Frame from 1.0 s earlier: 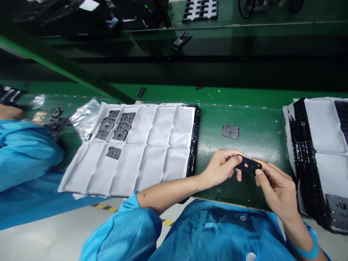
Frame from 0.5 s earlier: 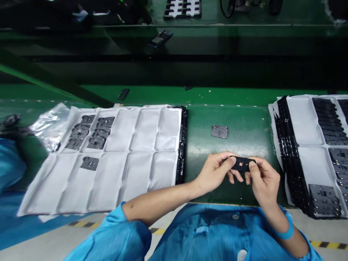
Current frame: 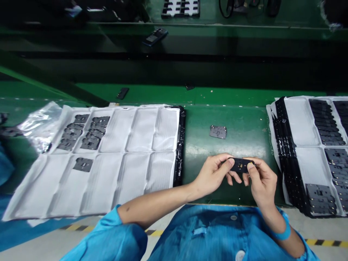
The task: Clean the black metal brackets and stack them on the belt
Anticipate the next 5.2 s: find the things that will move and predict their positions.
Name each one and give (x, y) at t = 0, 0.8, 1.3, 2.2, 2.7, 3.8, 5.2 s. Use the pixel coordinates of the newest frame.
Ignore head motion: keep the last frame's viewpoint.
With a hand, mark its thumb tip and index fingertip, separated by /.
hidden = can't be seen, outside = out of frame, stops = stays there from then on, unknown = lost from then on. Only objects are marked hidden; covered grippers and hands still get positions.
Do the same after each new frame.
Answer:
black metal bracket: (241, 165) (241, 167) (239, 169) (238, 172) (238, 172) (230, 159) (219, 137)
left hand: (241, 159)/(239, 167) (240, 164)/(241, 170) (233, 164)/(238, 173) (235, 170)/(239, 176) (234, 170)/(240, 174) (223, 154)/(227, 152) (228, 93)/(224, 90)
right hand: (248, 163)/(243, 163) (249, 162)/(242, 162) (247, 164)/(241, 163) (246, 167)/(239, 166) (245, 166)/(239, 164) (239, 166)/(235, 157) (234, 173)/(226, 169)

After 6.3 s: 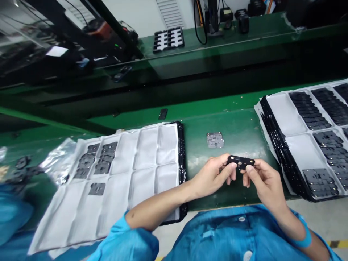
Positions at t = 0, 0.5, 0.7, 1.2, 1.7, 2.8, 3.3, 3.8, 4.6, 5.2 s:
black metal bracket: (241, 162) (238, 162) (240, 161) (237, 160) (234, 158) (220, 155) (214, 157) (213, 158) (213, 160) (220, 155)
left hand: (240, 165)/(233, 175) (237, 169)/(236, 178) (237, 170)/(237, 179) (237, 170)/(237, 178) (236, 170)/(235, 179) (227, 158)/(228, 172) (227, 155)/(222, 166) (227, 153)/(222, 166) (226, 155)/(221, 167) (223, 169)/(229, 162)
right hand: (247, 166)/(244, 171) (249, 162)/(243, 164) (249, 162)/(242, 164) (248, 162)/(241, 162) (248, 163)/(239, 166) (242, 163)/(237, 163) (239, 165)/(233, 163) (239, 166)/(232, 164) (238, 167)/(231, 165) (243, 160)/(239, 162)

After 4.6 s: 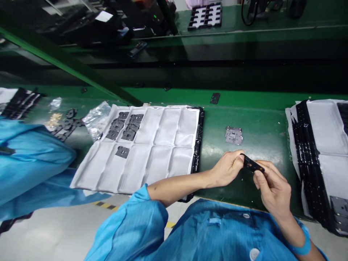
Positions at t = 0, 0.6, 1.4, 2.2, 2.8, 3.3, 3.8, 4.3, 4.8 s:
left hand: (247, 156)/(238, 165) (240, 169)/(246, 163) (249, 160)/(249, 160) (249, 157)/(249, 163) (252, 158)/(250, 164) (251, 161)/(251, 166) (251, 161)/(248, 166) (249, 164)/(248, 169) (243, 164)/(245, 169)
right hand: (257, 172)/(249, 167) (263, 166)/(258, 166) (261, 167)/(255, 169) (258, 169)/(255, 161) (261, 168)/(256, 163) (261, 166)/(254, 165) (259, 166)/(251, 164) (259, 166)/(252, 167) (255, 165)/(249, 169)

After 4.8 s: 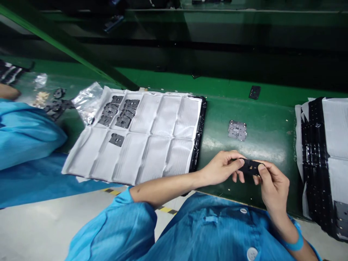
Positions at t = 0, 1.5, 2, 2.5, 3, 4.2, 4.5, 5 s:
black metal bracket: (251, 167) (238, 144) (235, 137) stops
black metal bracket: (195, 75) (195, 75) (195, 75) (203, 61) (214, 63) (293, 180) (281, 171) (262, 166)
clump of tan peeled film scraps: hidden hidden hidden hidden (261, 167) (267, 176) (267, 173) hidden
left hand: (247, 162)/(249, 168) (233, 141)/(232, 139) (230, 134)/(231, 131) (211, 75)/(209, 71) (225, 74)/(221, 71) (258, 174)/(249, 172) (256, 171)/(246, 166) (249, 165)/(239, 173)
right hand: (259, 165)/(252, 168) (251, 155)/(254, 148) (250, 158)/(245, 159) (252, 162)/(252, 165) (251, 161)/(249, 159) (266, 163)/(266, 160) (253, 165)/(248, 159) (255, 168)/(249, 167)

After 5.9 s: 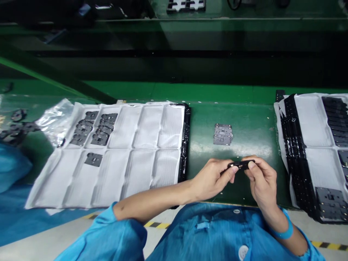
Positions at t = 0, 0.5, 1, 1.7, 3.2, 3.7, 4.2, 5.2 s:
black metal bracket: (241, 165) (240, 166) (241, 165) (248, 162) (241, 166) (242, 165) stops
left hand: (238, 168)/(232, 183) (237, 168)/(231, 185) (236, 168)/(230, 183) (233, 164)/(223, 178) (237, 152)/(238, 163) (235, 155)/(238, 163) (235, 157)/(238, 163) (236, 155)/(236, 164)

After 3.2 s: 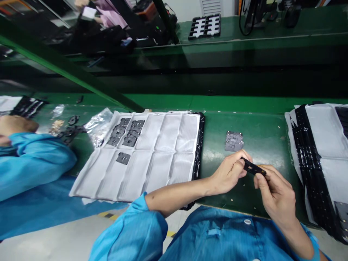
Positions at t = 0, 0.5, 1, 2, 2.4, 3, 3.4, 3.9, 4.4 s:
left hand: (248, 157)/(249, 167) (247, 159)/(249, 168) (246, 161)/(250, 167) (247, 160)/(247, 169) (248, 162)/(245, 160) (240, 165)/(244, 163) (242, 164)/(243, 166) (241, 164)/(245, 164) (239, 165)/(244, 166)
right hand: (257, 175)/(250, 173) (259, 175)/(253, 176) (258, 174)/(252, 174) (258, 171)/(255, 175) (260, 172)/(257, 177) (259, 173)/(258, 182) (258, 173)/(257, 182) (259, 172)/(257, 181) (259, 172)/(258, 180)

